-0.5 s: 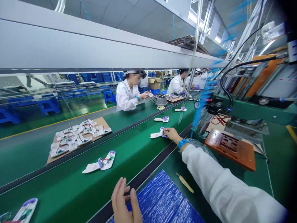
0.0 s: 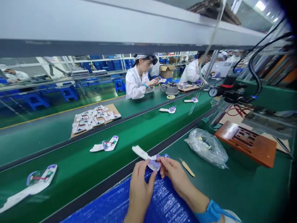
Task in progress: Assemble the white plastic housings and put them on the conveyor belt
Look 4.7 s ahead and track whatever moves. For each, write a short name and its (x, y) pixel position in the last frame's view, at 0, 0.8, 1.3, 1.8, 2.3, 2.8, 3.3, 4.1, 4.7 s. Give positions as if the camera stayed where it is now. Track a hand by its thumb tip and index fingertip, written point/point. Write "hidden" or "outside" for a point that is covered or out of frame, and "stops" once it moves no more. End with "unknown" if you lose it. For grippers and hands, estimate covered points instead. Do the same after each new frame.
white plastic housing with purple trim: (149, 159) (149, 167) (148, 167) (147, 167) (148, 167) (147, 166) (118, 142) (103, 153) (103, 153)
white plastic housing with purple trim: hidden hidden (179, 117) (179, 117) (179, 117) (179, 117) (179, 117) (165, 166) (152, 176)
left hand: (151, 171)/(149, 160) (156, 173)/(157, 165) (152, 168)/(150, 159) (152, 169)/(152, 159) (153, 169)/(154, 159) (154, 169)/(154, 159) (131, 134)/(122, 131) (142, 173)/(147, 161) (164, 187)/(158, 183)
right hand: (162, 154)/(157, 160) (159, 162)/(159, 165) (158, 166)/(156, 171) (158, 167)/(157, 171) (159, 167)/(157, 172) (159, 165)/(158, 169) (177, 152)/(175, 163) (165, 159)/(161, 159) (160, 163)/(161, 167)

